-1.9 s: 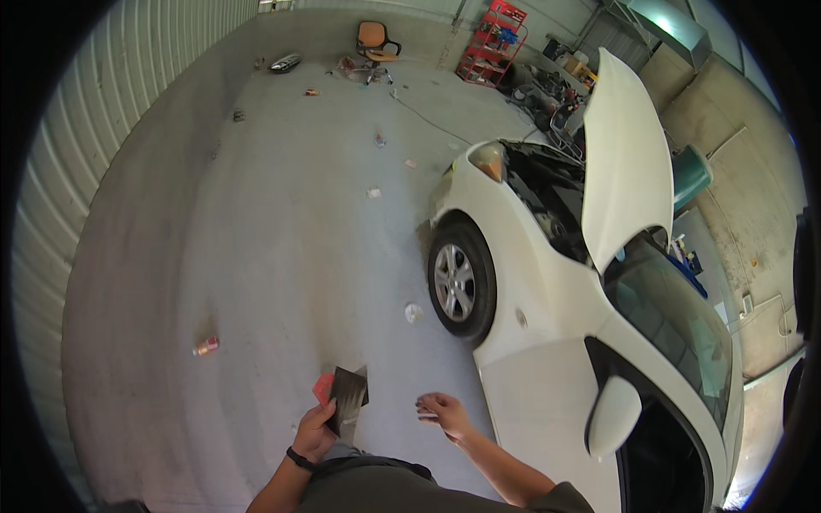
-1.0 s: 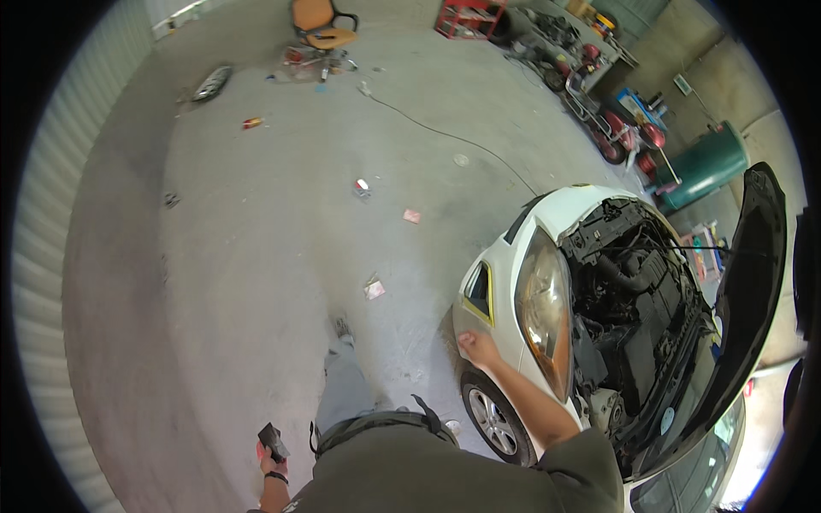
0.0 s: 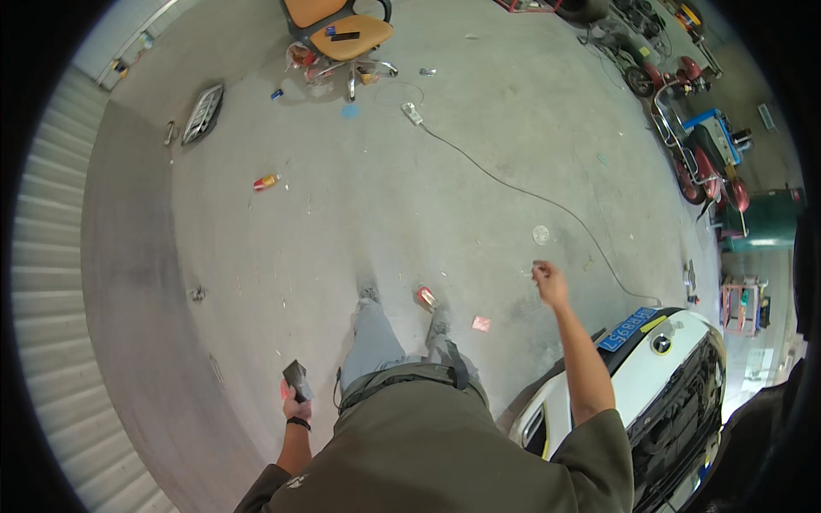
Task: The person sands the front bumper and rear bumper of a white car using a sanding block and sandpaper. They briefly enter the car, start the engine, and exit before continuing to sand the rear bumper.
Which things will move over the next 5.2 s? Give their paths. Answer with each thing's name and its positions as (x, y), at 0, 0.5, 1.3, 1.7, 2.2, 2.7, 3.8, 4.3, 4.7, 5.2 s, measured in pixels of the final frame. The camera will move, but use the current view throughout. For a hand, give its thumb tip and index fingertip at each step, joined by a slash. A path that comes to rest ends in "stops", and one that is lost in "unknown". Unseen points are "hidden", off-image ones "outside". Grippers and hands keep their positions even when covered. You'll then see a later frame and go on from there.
bunch of red and steel putty spreaders: (296, 381) (247, 220) (361, 141) (530, 97) (639, 166) (659, 183) (671, 178) (698, 167) (688, 178) (710, 213)
left hand: (290, 383)/(287, 374) (240, 224)/(247, 224) (367, 133)/(364, 131) (532, 93)/(529, 98) (641, 161)/(637, 163) (661, 180)/(658, 179) (674, 175)/(670, 172) (700, 165)/(697, 166) (691, 177)/(688, 176) (712, 209)/(709, 212)
right hand: (532, 274)/(532, 269) (500, 312)/(503, 311) (524, 202)/(523, 203) (576, 281)/(572, 287) (615, 280)/(609, 285) (681, 302)/(675, 307) (719, 296)/(716, 298) (694, 233)/(690, 238) (685, 210)/(679, 213) (685, 227)/(680, 231)

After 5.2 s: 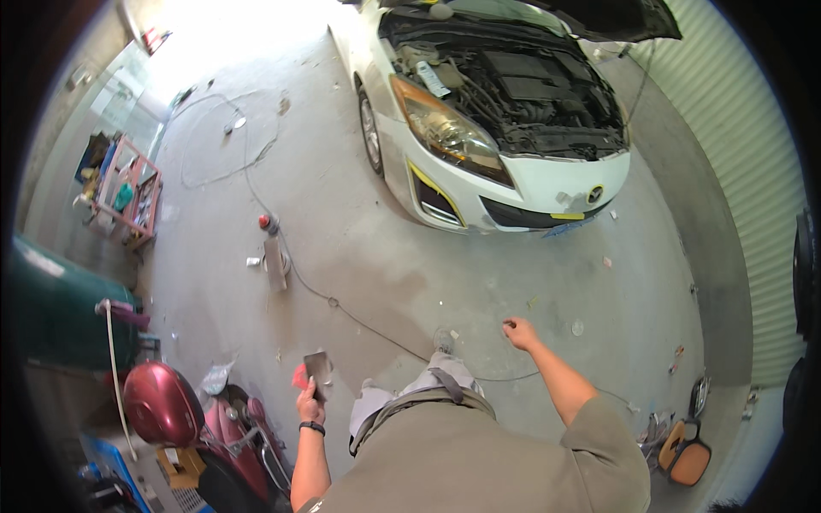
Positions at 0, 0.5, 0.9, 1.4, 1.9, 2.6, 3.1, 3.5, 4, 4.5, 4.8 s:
bunch of red and steel putty spreaders: (316, 373) (381, 346) (450, 374) (591, 328) (662, 282) (685, 229) (699, 179) (689, 150) (678, 129) (654, 94) (638, 81)
gray putty scraper with dark grip: hidden (403, 327) (481, 355) (620, 339) (667, 318) (691, 244) (706, 190) (697, 164) (684, 138) (663, 114) (637, 82)
left hand: (311, 381)/(313, 375) (366, 348)/(377, 345) (435, 369)/(448, 364) (589, 325)/(590, 323) (663, 276)/(660, 271) (685, 225)/(682, 224) (699, 176)/(696, 175) (689, 148)/(686, 147) (678, 129)/(674, 125) (655, 93)/(651, 92) (640, 78)/(637, 79)
right hand: (502, 333)/(503, 328) (446, 398)/(448, 388) (483, 376)/(465, 364) (632, 341)/(624, 337) (667, 311)/(671, 310) (692, 241)/(689, 241) (705, 193)/(707, 188) (698, 170)/(698, 163) (687, 140)/(685, 136) (661, 109)/(659, 111) (639, 82)/(636, 82)

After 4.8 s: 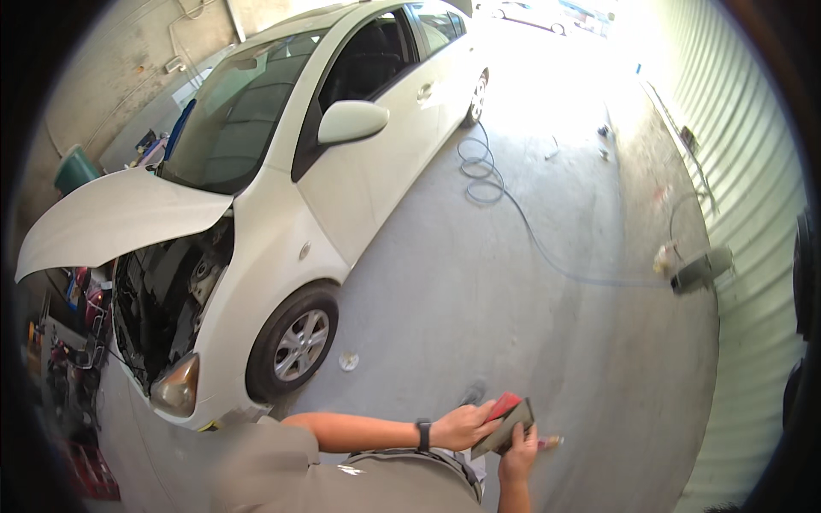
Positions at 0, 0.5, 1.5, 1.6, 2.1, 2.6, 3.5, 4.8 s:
bunch of red and steel putty spreaders: (504, 422) (536, 251) (454, 120) (449, 120) (441, 108) (430, 123) (586, 194) hidden
gray putty scraper with dark grip: (518, 421) (539, 245) hidden hidden hidden hidden hidden hidden
car key: hidden hidden outside outside outside (462, 38) (534, 131) hidden
white car's driver door: (366, 160) (366, 160) (366, 160) (366, 160) (366, 160) (370, 164) (470, 213) (476, 193)
left hand: (500, 421)/(498, 412) (507, 214)/(502, 224) (448, 114)/(456, 118) (442, 115)/(447, 117) (427, 104)/(434, 106) (416, 118)/(419, 120) (566, 194)/(561, 196) (537, 121)/(536, 125)
right hand: (522, 424)/(520, 415) (541, 236)/(533, 232) (425, 27)/(420, 25) (396, 9)/(392, 6) outside (463, 41)/(459, 44) (534, 136)/(535, 136) (533, 111)/(536, 114)

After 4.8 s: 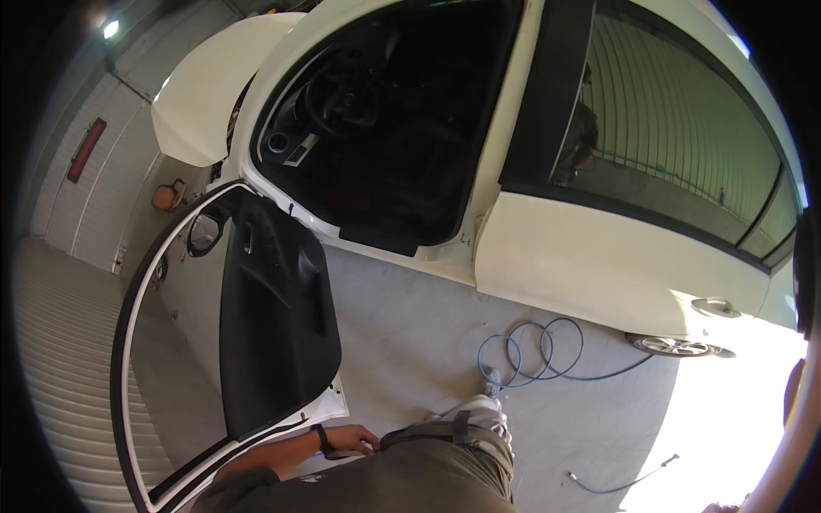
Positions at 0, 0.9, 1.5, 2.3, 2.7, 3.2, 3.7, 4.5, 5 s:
bunch of red and steel putty spreaders: hidden (357, 465) (318, 316) (305, 316) (338, 313) (351, 295) (349, 301) (307, 340) (302, 365)
car key: hidden hidden (414, 209) (399, 133) (395, 109) hidden hidden hidden hidden
white car's driver door: (263, 333) (263, 333) (271, 310) (287, 284) (279, 287) (288, 284) (288, 286) (280, 321) (280, 334)
left hand: (372, 457)/(377, 454) (351, 447)/(360, 445) (303, 303)/(288, 316) (283, 318)/(279, 332) (319, 308)/(319, 318) (324, 292)/(334, 292) (330, 298)/(340, 298) (288, 336)/(287, 355) (285, 359)/(277, 372)
right hand: (548, 476)/(541, 480) (504, 362)/(506, 367) (412, 209)/(419, 214) (413, 130)/(409, 129) (396, 110)/(390, 110) (358, 106)/(354, 105) (351, 112)/(346, 114) (355, 104)/(351, 107) (353, 104)/(350, 108)

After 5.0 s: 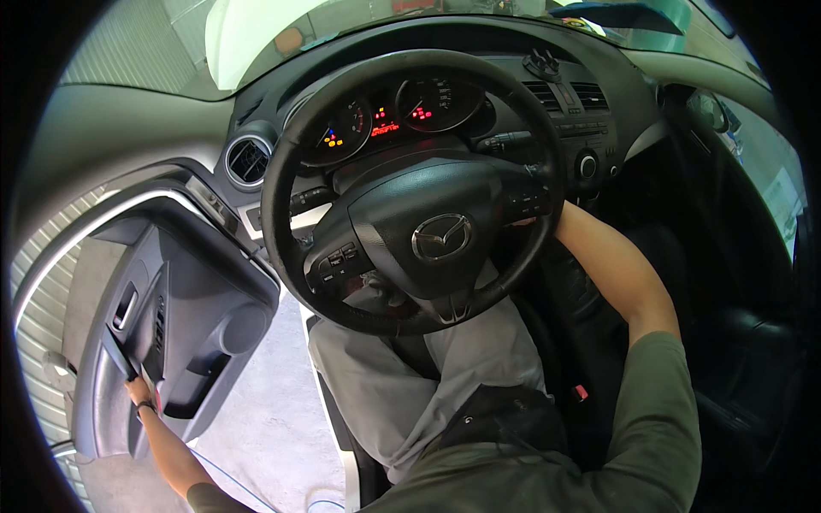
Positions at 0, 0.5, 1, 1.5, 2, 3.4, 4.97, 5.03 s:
bunch of red and steel putty spreaders: (150, 390) (167, 411) (249, 443) (339, 366) (338, 366) (369, 365) (430, 366) (431, 367)
white car's driver door: (164, 333) (168, 348) (191, 370) (215, 376) stops
black steering wheel: (436, 231) (436, 231) (436, 231) (430, 230) (420, 226) stops
gear shift lever: hidden hidden hidden hidden (572, 232) (605, 284) stops
left hand: (139, 375)/(128, 374) (151, 393)/(140, 399) (205, 403)/(175, 401) (316, 299)/(288, 291) (314, 298)/(319, 292) (342, 304)/(341, 301) (402, 316)/(410, 318) (403, 317)/(409, 318)
right hand: (486, 196)/(476, 196) (484, 188)/(471, 199) (473, 188)/(462, 203) (467, 189)/(454, 204) (554, 237)/(562, 233) (615, 275)/(613, 297) stops

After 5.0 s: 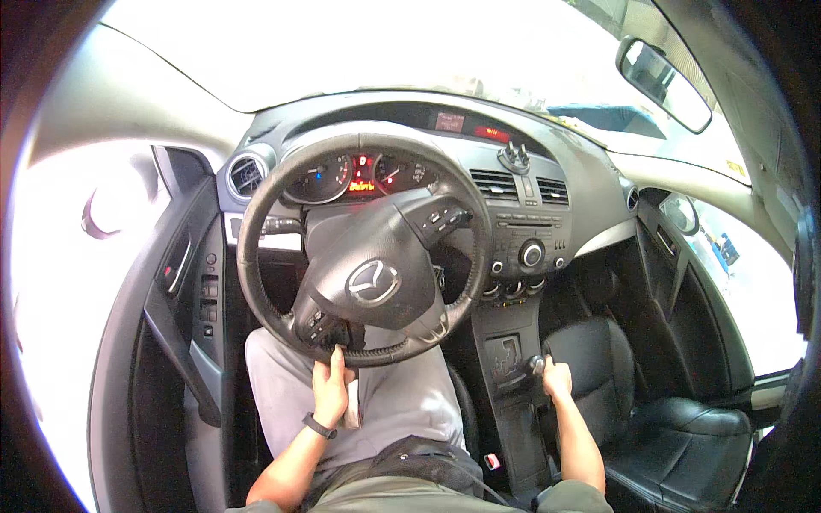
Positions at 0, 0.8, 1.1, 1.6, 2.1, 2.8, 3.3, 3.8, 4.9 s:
bunch of red and steel putty spreaders: (351, 401) (332, 394) (327, 393) (316, 388) (317, 389) (317, 392) (306, 389) (264, 398) (223, 311)
white car's driver door: (169, 331) (169, 331) (169, 331) (169, 331) (169, 331) (169, 331) (169, 331) (169, 331) (144, 354)
gear shift lever: (539, 366) (536, 358) (538, 360) (538, 357) (539, 357) (532, 360) (538, 322) (523, 322) (523, 322)
left hand: (337, 350)/(343, 354) (324, 342)/(328, 341) (319, 342)/(321, 340) (311, 334)/(308, 333) (311, 337)/(308, 331) (308, 337)/(304, 331) (304, 344)/(301, 329) (253, 347)/(239, 333) (207, 267)/(185, 257)
right hand: (549, 356)/(548, 376) (546, 354)/(547, 370) (547, 354)/(548, 371) (546, 354)/(547, 369) (546, 354)/(549, 369) (542, 340)/(537, 338) (531, 305)/(530, 311) (458, 303)/(466, 281) (449, 278)/(439, 272)

